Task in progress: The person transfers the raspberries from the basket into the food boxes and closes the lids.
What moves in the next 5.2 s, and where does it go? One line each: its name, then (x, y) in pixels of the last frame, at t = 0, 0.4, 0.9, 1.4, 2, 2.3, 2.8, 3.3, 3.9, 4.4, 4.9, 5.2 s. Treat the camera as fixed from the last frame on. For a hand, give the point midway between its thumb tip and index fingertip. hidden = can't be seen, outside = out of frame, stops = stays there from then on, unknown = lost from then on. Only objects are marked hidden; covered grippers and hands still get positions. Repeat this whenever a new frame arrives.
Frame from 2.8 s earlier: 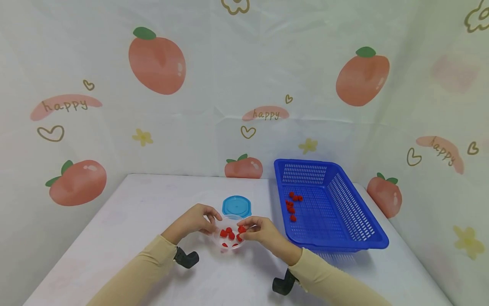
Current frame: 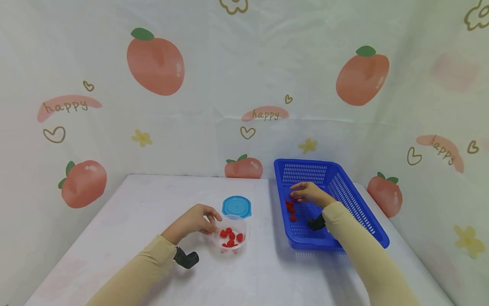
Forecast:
red raspberry: (290, 205) (290, 205) (290, 205) (291, 204) (295, 180) (292, 170) (274, 172) (252, 195) (239, 225) (238, 230) (227, 240) (227, 240)
right hand: (290, 194) (290, 205) (290, 207) (291, 207) (293, 181) (289, 169) (272, 173) (248, 198) (235, 228) stops

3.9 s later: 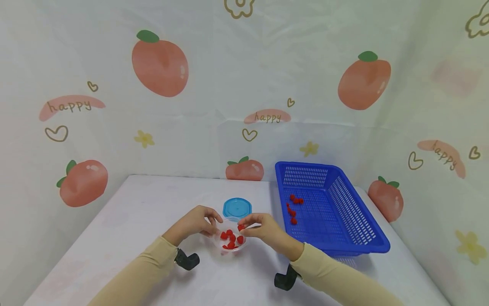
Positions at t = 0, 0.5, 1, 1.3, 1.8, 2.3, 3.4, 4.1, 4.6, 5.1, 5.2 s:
red raspberry: (241, 227) (240, 232) (228, 242) stops
red raspberry: (293, 213) (293, 213) (293, 213) (293, 213) (293, 213) (293, 213) (293, 213) (293, 213) (293, 212) (294, 197) (293, 193)
right hand: (237, 230) (235, 235) (235, 235) (236, 233) (256, 192) (291, 169) (293, 212) (291, 216) (292, 215) (291, 198) (290, 193)

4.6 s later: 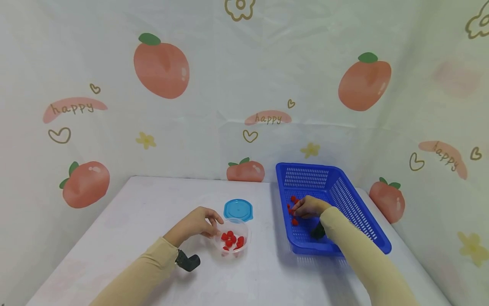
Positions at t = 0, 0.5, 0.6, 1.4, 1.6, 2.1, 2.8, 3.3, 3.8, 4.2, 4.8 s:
red raspberry: (294, 213) (295, 198) (294, 194) (290, 168) (281, 171) (263, 189) (244, 221) (244, 229) (243, 231) (238, 236) hidden
right hand: (292, 216) (291, 199) (291, 194) (288, 168) (279, 172) (259, 192) (239, 223) (239, 232) stops

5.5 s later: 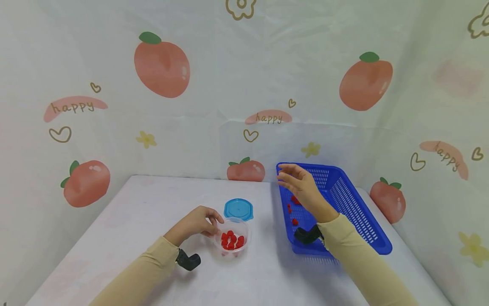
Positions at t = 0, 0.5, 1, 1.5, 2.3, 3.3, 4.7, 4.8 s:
red raspberry: (295, 222) (295, 222) (295, 222) (295, 222) (295, 221) (299, 174) (250, 216) (249, 219)
right hand: (277, 173) (291, 187) (291, 212) (293, 222) (293, 225) (295, 174) (245, 219) (243, 221)

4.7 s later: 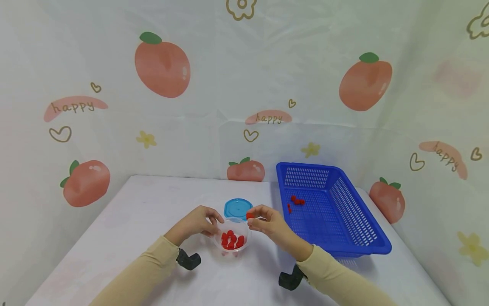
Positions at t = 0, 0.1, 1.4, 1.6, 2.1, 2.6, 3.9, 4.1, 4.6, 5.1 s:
red raspberry: (250, 216) (249, 218) (245, 231) (244, 231) (236, 240) hidden hidden hidden hidden hidden
right hand: (245, 219) (244, 221) (241, 234) (240, 234) (240, 234) (243, 223) (308, 188) (308, 194) (303, 203) (302, 205)

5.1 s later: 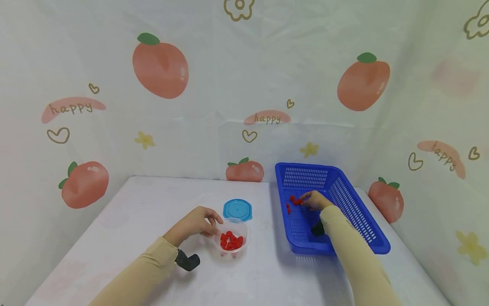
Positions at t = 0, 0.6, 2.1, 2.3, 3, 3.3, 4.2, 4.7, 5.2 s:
red raspberry: (300, 202) (301, 202) (276, 173) (270, 181) (245, 225) (243, 231) (235, 240) stops
right hand: (301, 205) (301, 204) (275, 175) (267, 183) (240, 227) (239, 233) (239, 234) (239, 234) (257, 197)

